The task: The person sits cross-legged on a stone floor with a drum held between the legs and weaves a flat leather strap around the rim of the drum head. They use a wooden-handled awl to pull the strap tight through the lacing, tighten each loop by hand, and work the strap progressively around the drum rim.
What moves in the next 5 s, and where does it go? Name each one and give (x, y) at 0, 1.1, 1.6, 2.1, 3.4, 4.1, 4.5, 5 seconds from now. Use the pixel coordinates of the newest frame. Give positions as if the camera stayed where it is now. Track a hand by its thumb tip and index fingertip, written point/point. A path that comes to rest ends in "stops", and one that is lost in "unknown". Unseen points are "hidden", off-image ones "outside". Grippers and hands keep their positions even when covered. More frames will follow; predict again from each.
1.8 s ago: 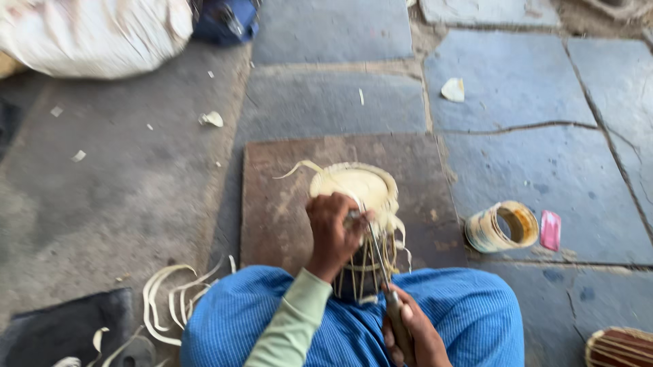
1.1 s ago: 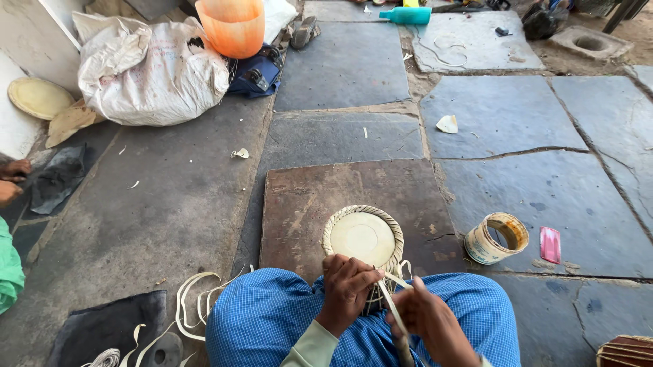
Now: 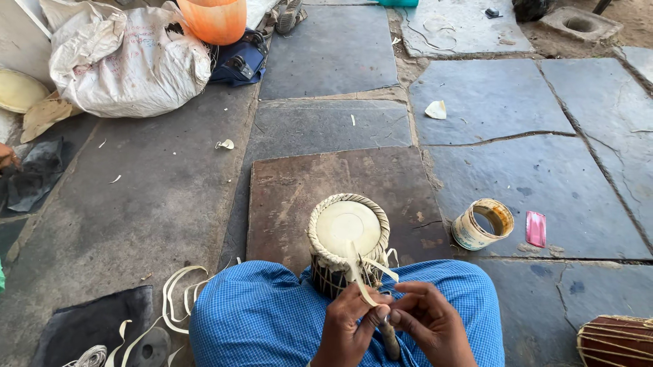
small drum with braided rim: (348, 240) (349, 235) (348, 229) (349, 227) (365, 222) (355, 234) (351, 236) (348, 231)
wooden-handled awl: (386, 331) (386, 331) (386, 331) (386, 331) (414, 305) outside outside outside
flat cream leather strap: (359, 280) (339, 241) (344, 238) (345, 244) (370, 213) (372, 260) stops
left hand: (389, 308)/(389, 300) (352, 251)/(348, 252) (363, 252)/(358, 254) (364, 254)/(357, 260) (374, 225)/(378, 222) (372, 265)/(368, 262) (355, 273)/(356, 264) (358, 271)/(339, 249)
right hand: (397, 313)/(397, 288) (397, 319)/(394, 310) (371, 260)/(372, 246) (368, 260)/(368, 249) (406, 316)/(403, 308) outside (379, 297)/(382, 280) (357, 294)/(369, 293)

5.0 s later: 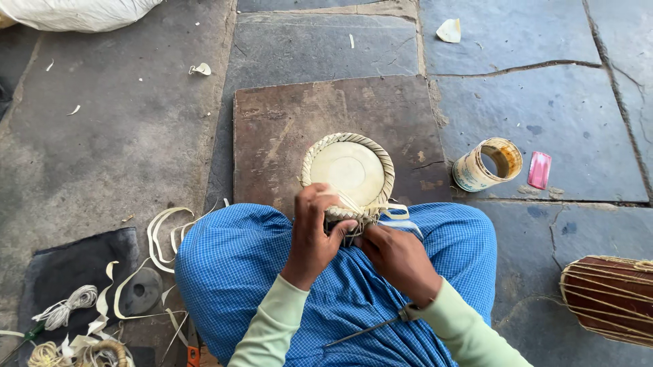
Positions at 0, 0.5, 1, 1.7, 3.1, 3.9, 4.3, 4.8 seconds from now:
small drum with braided rim: (348, 177) (350, 180) (349, 178) (348, 182) (342, 177) (341, 176) (338, 178) (335, 178)
wooden-handled awl: (396, 318) (396, 318) (396, 318) (396, 318) (448, 175) (392, 177) (491, 228) (492, 227)
flat cream leather strap: (372, 209) (377, 239) (386, 213) (398, 204) (317, 186) (321, 187) (317, 187) (315, 188)
left hand: (358, 222)/(337, 197) (362, 226)/(364, 211) (362, 224)/(366, 204) (371, 231)/(359, 216) (367, 224)/(342, 212) (372, 222)/(355, 210) stops
right hand: (355, 243)/(368, 243) (396, 265)/(397, 265) (368, 232)/(371, 227) (386, 219)/(388, 229) (515, 192)/(506, 155) (459, 206)/(450, 191) (559, 257)/(520, 230) (546, 248)/(507, 216)

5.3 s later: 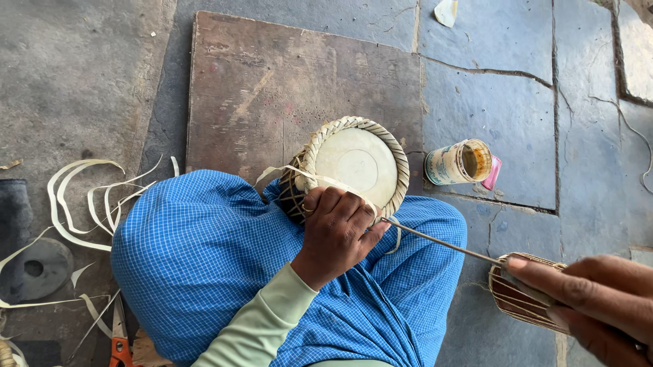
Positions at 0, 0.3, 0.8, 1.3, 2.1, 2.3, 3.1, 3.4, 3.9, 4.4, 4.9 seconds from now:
small drum with braided rim: (350, 171) (350, 169) (350, 165) (351, 169) (358, 166) (357, 164) (367, 182) (369, 184) (388, 202) stops
wooden-handled awl: (508, 266) (502, 248) (521, 283) (497, 269) (447, 262) (392, 276) (378, 295) stops
flat cream leather strap: (324, 180) (324, 179) (326, 189) (327, 191) (334, 177) (339, 175) (356, 216) (338, 250) (498, 209) (428, 256) (466, 188)
left hand: (389, 229)/(374, 216) (385, 230)/(377, 213) (384, 228)/(379, 214) (382, 232)/(375, 216) (386, 227)/(375, 206) (386, 224)/(377, 200) (380, 235)/(400, 224) (374, 227)/(394, 212) (399, 215)/(380, 204) (440, 279)/(428, 277) (418, 256)/(414, 253)
right hand: (554, 305)/(518, 264) (551, 291)/(507, 251) (565, 320)/(531, 278) (544, 297)/(525, 268) (457, 298)/(450, 264) (422, 284)/(396, 274) (422, 235)/(386, 244) (403, 263)/(382, 266) (488, 267)/(465, 267) (422, 295)/(414, 292) (409, 273)/(399, 269)

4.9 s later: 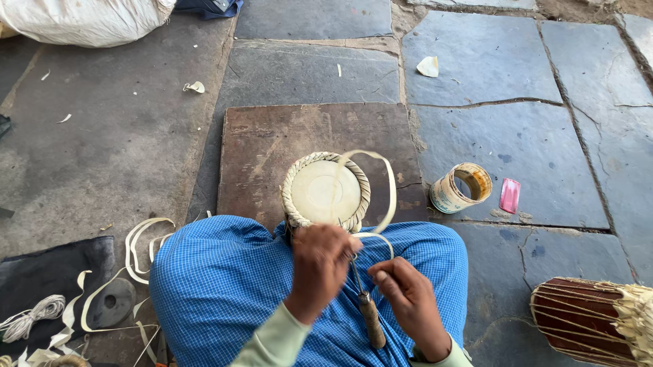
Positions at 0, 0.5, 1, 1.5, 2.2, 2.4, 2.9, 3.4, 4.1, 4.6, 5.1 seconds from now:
small drum with braided rim: (325, 197) (324, 197) (324, 198) (325, 195) (333, 190) (329, 192) (328, 189) (333, 188) (332, 188) (332, 188) (338, 173)
wooden-handled awl: (368, 306) (359, 294) (357, 294) (364, 305) (367, 343) (368, 353) stops
flat cream leather strap: (388, 183) (306, 148) (306, 150) (319, 145) (375, 178) (320, 161) (351, 277) (362, 290) (385, 306) (356, 252) (391, 321)
left hand: (358, 244)/(357, 244) (335, 215)/(328, 216) (339, 213)/(330, 213) (345, 228)/(339, 216) (349, 232)/(351, 219) (340, 235)/(347, 218) (335, 235)/(344, 226) (336, 235)/(348, 223) (336, 232)/(334, 199) (341, 237)/(341, 218) (424, 181)/(413, 57)
right hand: (378, 274)/(372, 274) (354, 292)/(343, 295) (354, 289)/(343, 298) (368, 301)/(351, 309) (379, 353)/(366, 339) (372, 252)/(375, 244) (366, 322)/(373, 323) (344, 246)/(351, 244) (344, 242)/(351, 237) (362, 266)/(367, 265) (349, 245)/(351, 238)

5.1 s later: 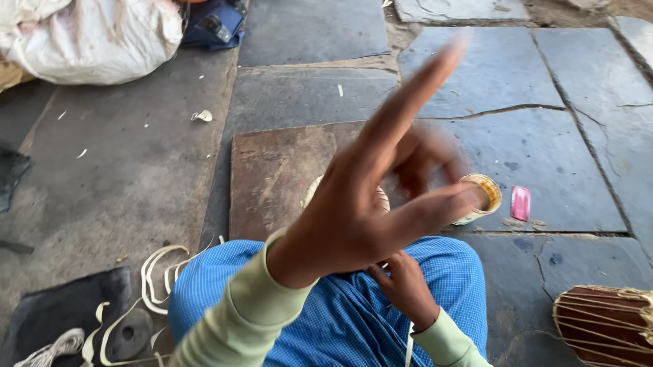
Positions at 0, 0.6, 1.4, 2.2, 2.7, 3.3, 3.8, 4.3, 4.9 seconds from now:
small drum with braided rim: (352, 207) (344, 211) (344, 212) (334, 218) (337, 211) (331, 201) (328, 202) (324, 202) (325, 215)
wooden-handled awl: outside outside hidden (483, 344) (509, 189) (425, 174) (349, 154) (311, 146) (318, 190)
flat cream leather strap: (410, 342) (406, 352) (398, 350) (401, 323) stops
left hand: (436, 211)/(416, 95) (351, 258)/(345, 244) (359, 260)/(347, 246) (352, 259)/(337, 252) (350, 227)/(335, 236) (334, 223)/(338, 215) (333, 223)/(337, 216) (327, 217)/(332, 211) (331, 218)/(331, 214)
right hand: (363, 266)/(364, 258) (360, 264)/(362, 261) (354, 264)/(361, 263) (508, 356)/(504, 342) (514, 188)/(531, 176) (425, 160)/(431, 153) (354, 128)/(352, 131) (303, 99)/(297, 112) (332, 127)/(337, 155)

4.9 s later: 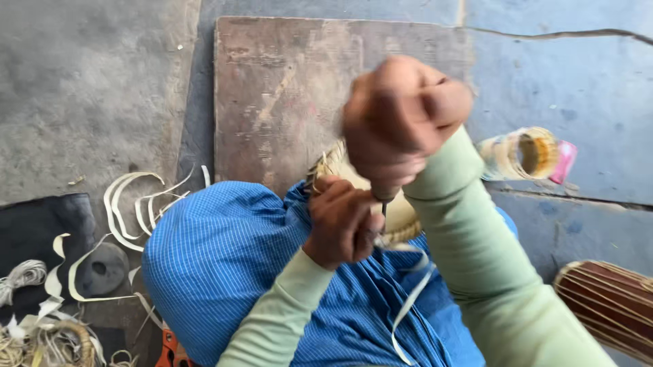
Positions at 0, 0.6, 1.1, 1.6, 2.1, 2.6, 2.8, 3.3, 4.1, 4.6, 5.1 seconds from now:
small drum with braided rim: (362, 194) (374, 196) (376, 193) (377, 194) (374, 200) (374, 200) (374, 200) (374, 200) (382, 193) stops
wooden-handled awl: (385, 196) (396, 182) stops
flat cream leather strap: (410, 301) (391, 234) (386, 222) (360, 242) (353, 259) (351, 278) (337, 285) (333, 261) (340, 252) (334, 256) (336, 259)
left hand: (379, 213)/(375, 199) (378, 259)/(367, 246) (382, 258)/(367, 242) (383, 257)/(369, 246) (359, 273)/(355, 267) (346, 277)/(361, 276) (381, 306)/(387, 293) (369, 281)/(369, 274) (340, 241)/(338, 236) (356, 257)/(359, 250) (368, 260)/(368, 252)
right hand: (449, 86)/(433, 137) (392, 274)/(397, 258) (366, 269)/(376, 260) (367, 275)/(372, 272) (366, 324)/(356, 313) (420, 316)/(415, 313) (393, 333)/(395, 325) (392, 279)/(397, 265) (383, 256)/(389, 252) (384, 256)/(387, 248) (383, 255)/(384, 247)

